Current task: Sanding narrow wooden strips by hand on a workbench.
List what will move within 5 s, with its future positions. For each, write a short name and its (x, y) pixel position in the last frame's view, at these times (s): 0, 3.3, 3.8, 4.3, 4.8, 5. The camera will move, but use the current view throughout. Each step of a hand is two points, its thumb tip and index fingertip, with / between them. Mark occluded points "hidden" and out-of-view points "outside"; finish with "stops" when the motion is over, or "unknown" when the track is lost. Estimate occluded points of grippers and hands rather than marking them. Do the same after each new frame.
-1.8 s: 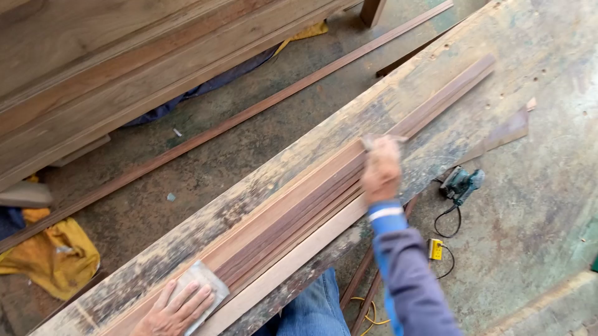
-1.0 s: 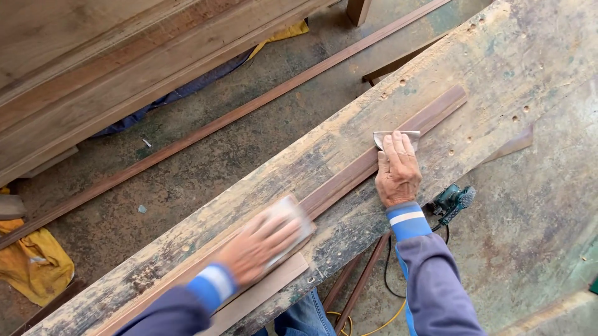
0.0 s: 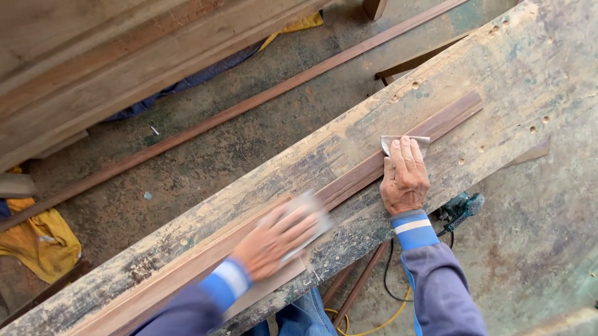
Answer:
large grey sandpaper sheet: (304, 222) (113, 323) (100, 324) (80, 326) (74, 327) (76, 329)
small folded sandpaper piece: (404, 146) hidden (180, 293) (152, 305) (157, 297) outside
long dark grooved wooden strip: (318, 203) (145, 310) (122, 315) (109, 318) (121, 310) (142, 296)
left hand: (304, 254)/(319, 224) outside/(100, 316) outside/(94, 313) outside/(84, 319) outside/(77, 319) outside/(79, 320)

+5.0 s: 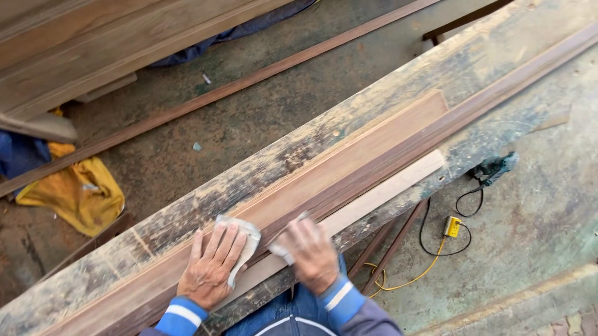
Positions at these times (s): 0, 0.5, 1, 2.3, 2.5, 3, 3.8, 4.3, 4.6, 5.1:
large grey sandpaper sheet: (238, 245) (241, 244) (240, 250) (243, 255) (242, 255) (243, 259) (246, 259) (247, 256) (242, 256) (243, 251)
small folded sandpaper piece: (290, 240) (347, 194) (352, 208) (317, 247) (285, 268) (300, 260) (418, 182) (522, 122) (386, 209) (287, 264)
long dark grooved wooden strip: (304, 214) (300, 220) (295, 228) (278, 248) (280, 245) (310, 226) (334, 215) (309, 232) (300, 236) (286, 238)
left hand: (246, 264)/(245, 233) (248, 265)/(246, 234) (248, 270)/(246, 238) (242, 277)/(249, 246) (241, 276)/(250, 247) (246, 282)/(248, 247) (247, 282)/(249, 247) (245, 277)/(251, 246) (243, 281)/(253, 251) (243, 274)/(251, 245)
right hand: (294, 238)/(291, 226) (352, 198)/(346, 184) (367, 211)/(350, 195) (334, 245)/(316, 236) (311, 259)/(294, 251) (326, 251)/(313, 245) (426, 184)/(409, 174) (529, 127)/(508, 128) (407, 197)/(383, 194) (305, 259)/(291, 254)

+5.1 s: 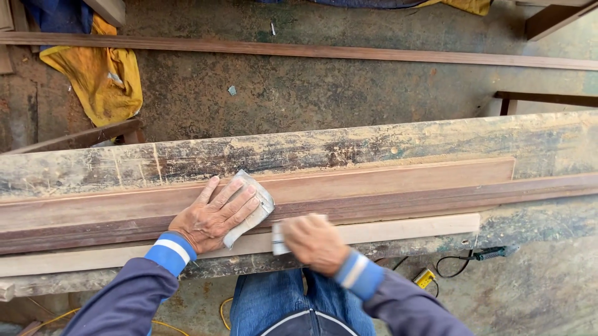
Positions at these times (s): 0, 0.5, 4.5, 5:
large grey sandpaper sheet: (249, 205) (257, 186) hidden (397, 178)
small folded sandpaper piece: (284, 237) (541, 223) (561, 180) (562, 187)
long dark grooved wooden strip: (294, 213) (375, 182) hidden (450, 187)
left hand: (239, 227)/(260, 204) (250, 203)/(271, 182) unknown
right hand: (302, 240)/(291, 229) (532, 219)/(531, 218) (563, 165)/(550, 166) (552, 188)/(559, 179)

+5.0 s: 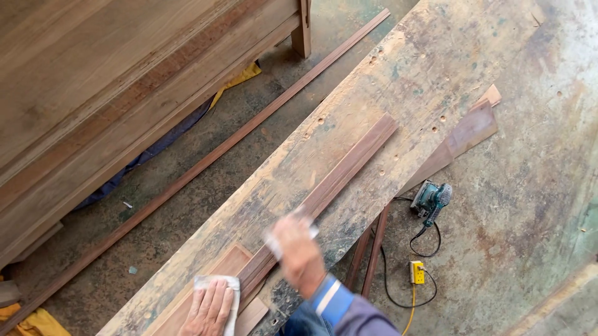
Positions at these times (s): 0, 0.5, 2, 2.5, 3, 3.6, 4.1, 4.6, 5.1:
large grey sandpaper sheet: (218, 297) (221, 296) (320, 207) (345, 180) (351, 173) (278, 249) stops
small folded sandpaper piece: (288, 233) (262, 255) (390, 115) (387, 117) (388, 116) (357, 149) (383, 117) (363, 160) (376, 141)
long dark grooved wooden strip: (280, 250) (257, 264) (314, 201) (311, 206) (318, 204) (300, 221) (299, 222) (296, 226) (293, 230)
left hand: (225, 313)/(228, 290) (226, 320)/(230, 284) (308, 225)/(333, 196) (335, 196)/(357, 169) (345, 190)/(365, 160) (288, 286)/(291, 247) (286, 283)/(291, 245) (288, 280)/(291, 246) (284, 277)/(293, 245)
right hand: (281, 240)/(277, 233) (251, 265)/(245, 251) (378, 127)/(381, 111) (377, 128)/(379, 112) (379, 125)/(380, 112) (353, 155)/(340, 149) (367, 128)/(370, 115) (354, 158)/(357, 144) (360, 141)/(364, 142)

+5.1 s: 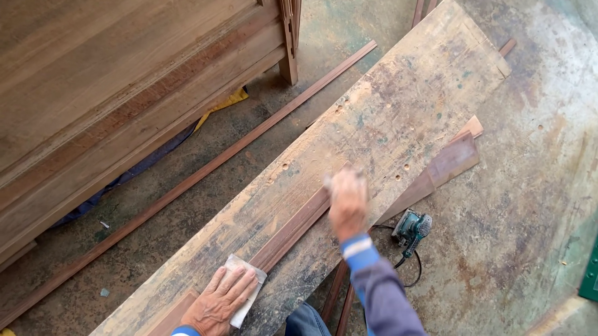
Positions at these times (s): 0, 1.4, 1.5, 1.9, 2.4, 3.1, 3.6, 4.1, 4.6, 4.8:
large grey sandpaper sheet: (244, 285) (250, 282) (252, 283) (250, 282) (295, 233) (244, 285) outside outside stops
small folded sandpaper piece: (343, 181) (363, 180) (347, 199) (354, 164) (351, 162) (352, 157) (257, 267) (215, 316) (248, 275) (211, 322)
long dark grooved wooden strip: (260, 263) (264, 265) (266, 263) (265, 260) (238, 284) outside outside outside outside outside
left hand: (247, 312)/(258, 280) (245, 310)/(265, 277) (242, 312)/(263, 278) (247, 309)/(263, 276) (289, 253)/(308, 223) (234, 303)/(260, 275) outside outside stops
right hand: (327, 181)/(332, 182) (354, 189)/(356, 178) (335, 203)/(332, 195) (345, 176)/(345, 162) (343, 174)/(342, 160) (344, 169)/(343, 156) (266, 274)/(242, 270) (236, 322)/(204, 331) (258, 277)/(231, 282) (226, 324)/(200, 333)

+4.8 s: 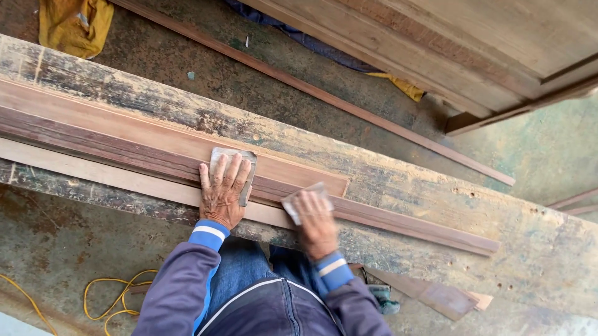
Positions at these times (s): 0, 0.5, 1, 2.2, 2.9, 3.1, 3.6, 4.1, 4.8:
large grey sandpaper sheet: (233, 173) (232, 171) (230, 166) (235, 160) (212, 155) (166, 138) stops
small folded sandpaper piece: (306, 202) (332, 199) (406, 216) (339, 197) (328, 204) (331, 205) (332, 200) (330, 199) (270, 183)
long dark grooved wooden strip: (257, 189) (261, 188) (279, 190) (286, 188) (243, 176) (227, 171) (199, 161) stops
left hand: (250, 188)/(248, 162) (251, 187)/(250, 161) (248, 185)/(248, 159) (251, 181)/(251, 153) (230, 173)/(226, 145) (187, 156)/(181, 126) (178, 162)/(182, 132) stops
right hand: (308, 214)/(296, 198) (341, 210)/(338, 195) (393, 221)/(393, 201) (349, 214)/(353, 192) (336, 219)/(321, 201) (326, 221)/(318, 200) (310, 206)/(312, 191) (314, 203)/(324, 191) (257, 188)/(267, 175)

